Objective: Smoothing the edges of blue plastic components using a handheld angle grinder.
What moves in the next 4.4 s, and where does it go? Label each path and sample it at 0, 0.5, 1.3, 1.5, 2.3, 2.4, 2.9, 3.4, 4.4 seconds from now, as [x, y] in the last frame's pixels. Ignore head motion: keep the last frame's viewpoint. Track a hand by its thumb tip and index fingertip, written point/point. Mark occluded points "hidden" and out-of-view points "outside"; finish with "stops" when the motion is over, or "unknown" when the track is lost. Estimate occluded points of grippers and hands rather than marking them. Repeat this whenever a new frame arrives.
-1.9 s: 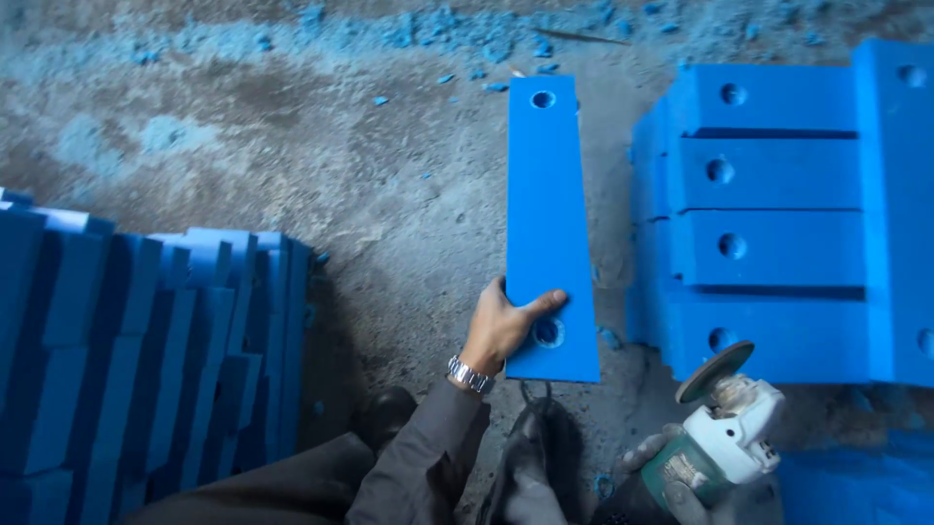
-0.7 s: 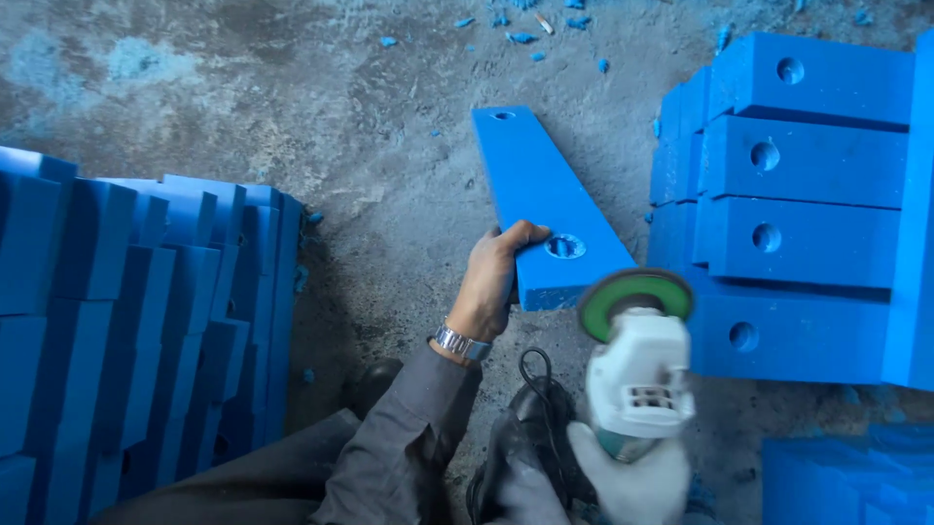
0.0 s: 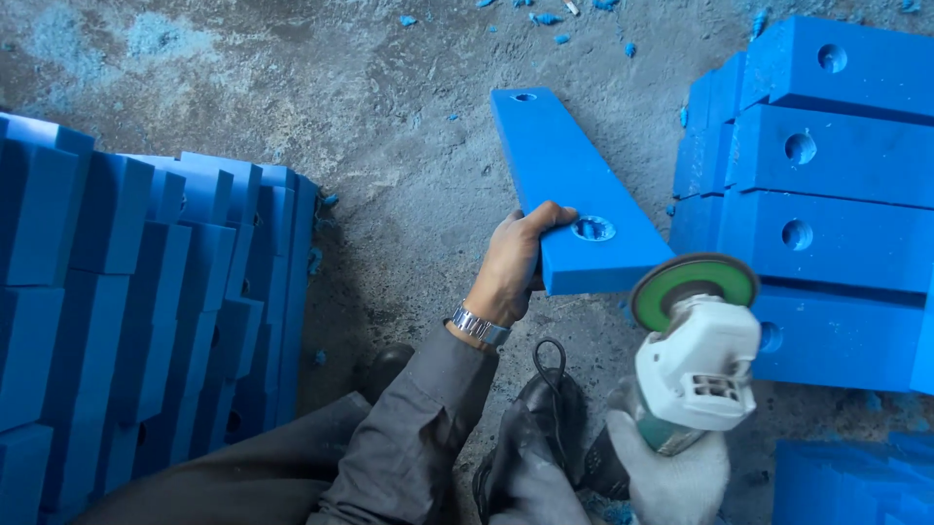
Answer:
blue plastic plank with two holes: [569, 178] [570, 178] [562, 186] [556, 199] [510, 231] [512, 271] [464, 299] [452, 299] [454, 294]
angle grinder with green disc: [683, 379] [694, 378] [712, 387] [724, 402] [665, 389] [663, 389] [654, 379] [629, 355] [630, 365]
left hand: [563, 212]/[560, 216] [563, 214]/[559, 217] [547, 224]/[547, 228] [538, 245]/[542, 248] [416, 271]/[417, 245] [413, 293]/[422, 268] [367, 304]/[382, 282] [391, 300]/[391, 283] [395, 298]/[394, 281]
right hand: [609, 424]/[646, 387] [627, 430]/[660, 396] [653, 433]/[691, 378] [664, 451]/[706, 384] [632, 424]/[646, 409] [629, 421]/[642, 407] [627, 405]/[651, 397] [597, 382]/[625, 373] [592, 391]/[623, 382]

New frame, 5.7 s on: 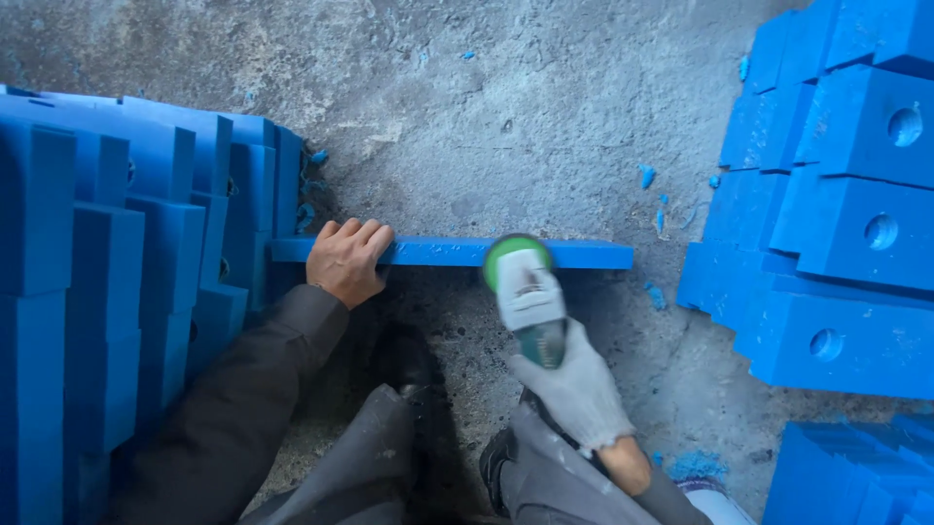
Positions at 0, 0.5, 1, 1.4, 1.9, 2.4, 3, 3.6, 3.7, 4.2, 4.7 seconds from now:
blue plastic plank with two holes: [452, 254] [458, 252] [458, 258] [447, 254] [470, 256] [558, 261] [551, 250] stops
angle grinder with green disc: [536, 321] [525, 304] [531, 315] [628, 328] [708, 370] [617, 340] [484, 328] [524, 320] [571, 310] [599, 309] [481, 312]
left hand: [374, 254]/[384, 234] [380, 254]/[384, 236] [381, 255]/[384, 239] [380, 252]/[381, 237] [327, 256]/[343, 234] [402, 284]/[409, 241] [385, 277]/[388, 247] [387, 281]/[387, 243] [388, 282]/[387, 244] [385, 274]/[387, 245] [387, 274]/[387, 242]
right hand: [522, 363]/[548, 328] [500, 347]/[541, 310] [506, 357]/[546, 327] [590, 362]/[621, 355] [687, 438]/[676, 359] [602, 395]/[602, 352] [487, 380]/[491, 335] [523, 367]/[525, 335] [562, 356]/[558, 324] [578, 348]/[586, 319] [478, 366]/[487, 324]

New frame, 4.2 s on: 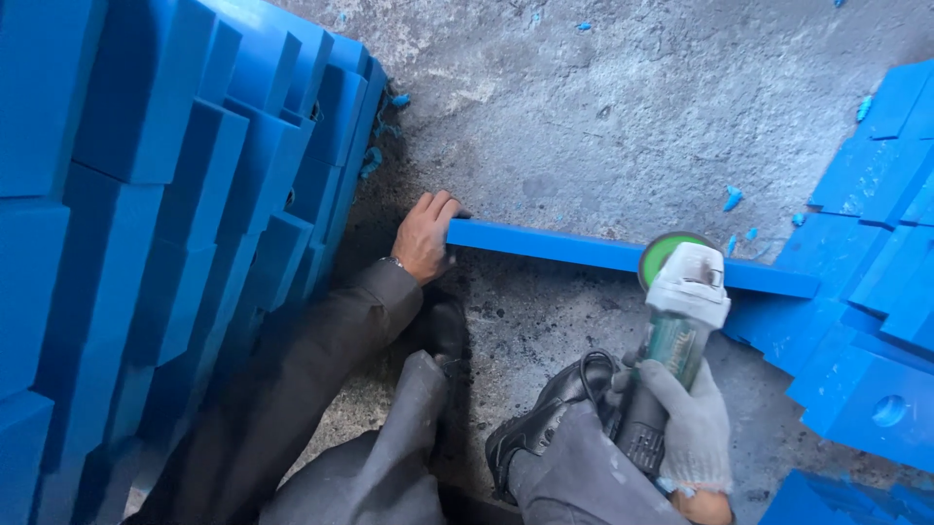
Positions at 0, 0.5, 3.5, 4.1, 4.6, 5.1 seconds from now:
blue plastic plank with two holes: [630, 258] [624, 260] [577, 259] [571, 248] [584, 204] [561, 258]
angle grinder with green disc: [674, 335] [558, 307] [808, 418] [822, 430] [835, 440] [761, 421]
left hand: [449, 242]/[463, 214] [450, 243]/[463, 211] [573, 490]/[583, 484] [575, 260]/[588, 261] [565, 191]/[586, 186] [508, 248]/[537, 233]
right hand: [645, 369]/[653, 342] [546, 359]/[556, 320] [769, 477]/[767, 405] unknown

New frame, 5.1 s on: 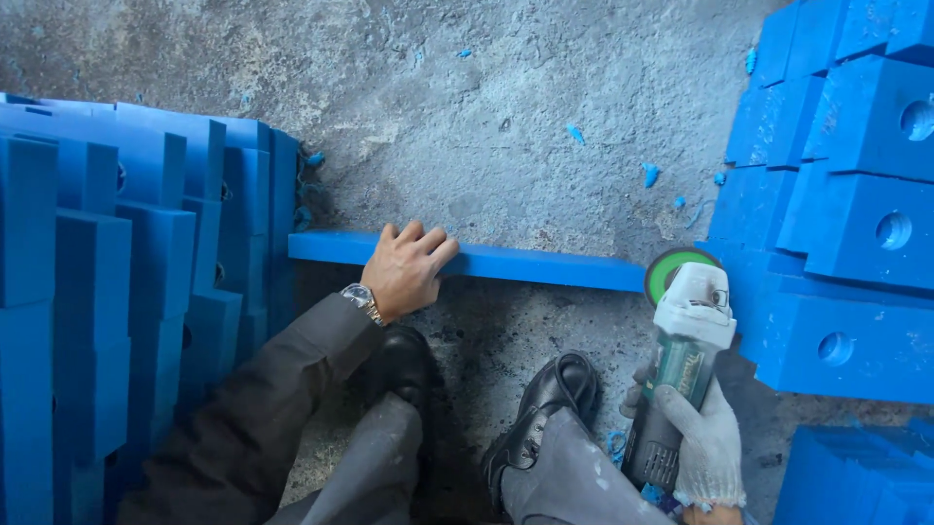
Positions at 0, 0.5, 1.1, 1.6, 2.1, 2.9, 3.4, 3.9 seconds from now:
blue plastic plank with two holes: [479, 261] [472, 267] [478, 264] [479, 262] [474, 259] [534, 265] [567, 260] [556, 247]
angle grinder with green disc: [683, 354] [647, 352] [652, 359] [668, 360] [627, 361] [637, 362] [644, 339] [537, 326]
left hand: [432, 265]/[450, 247] [435, 268]/[445, 247] [437, 267]/[447, 246] [441, 265]/[448, 246] [436, 264]/[445, 243] [426, 275]/[435, 254] [394, 285]/[401, 260] [389, 276]/[397, 255]
right hand: [662, 397]/[673, 359] [613, 393]/[626, 358] [618, 397]/[627, 363] [638, 404]/[647, 371] [605, 407]/[610, 372] [615, 415]/[624, 374] [620, 382]/[628, 348] [525, 377]/[530, 338]

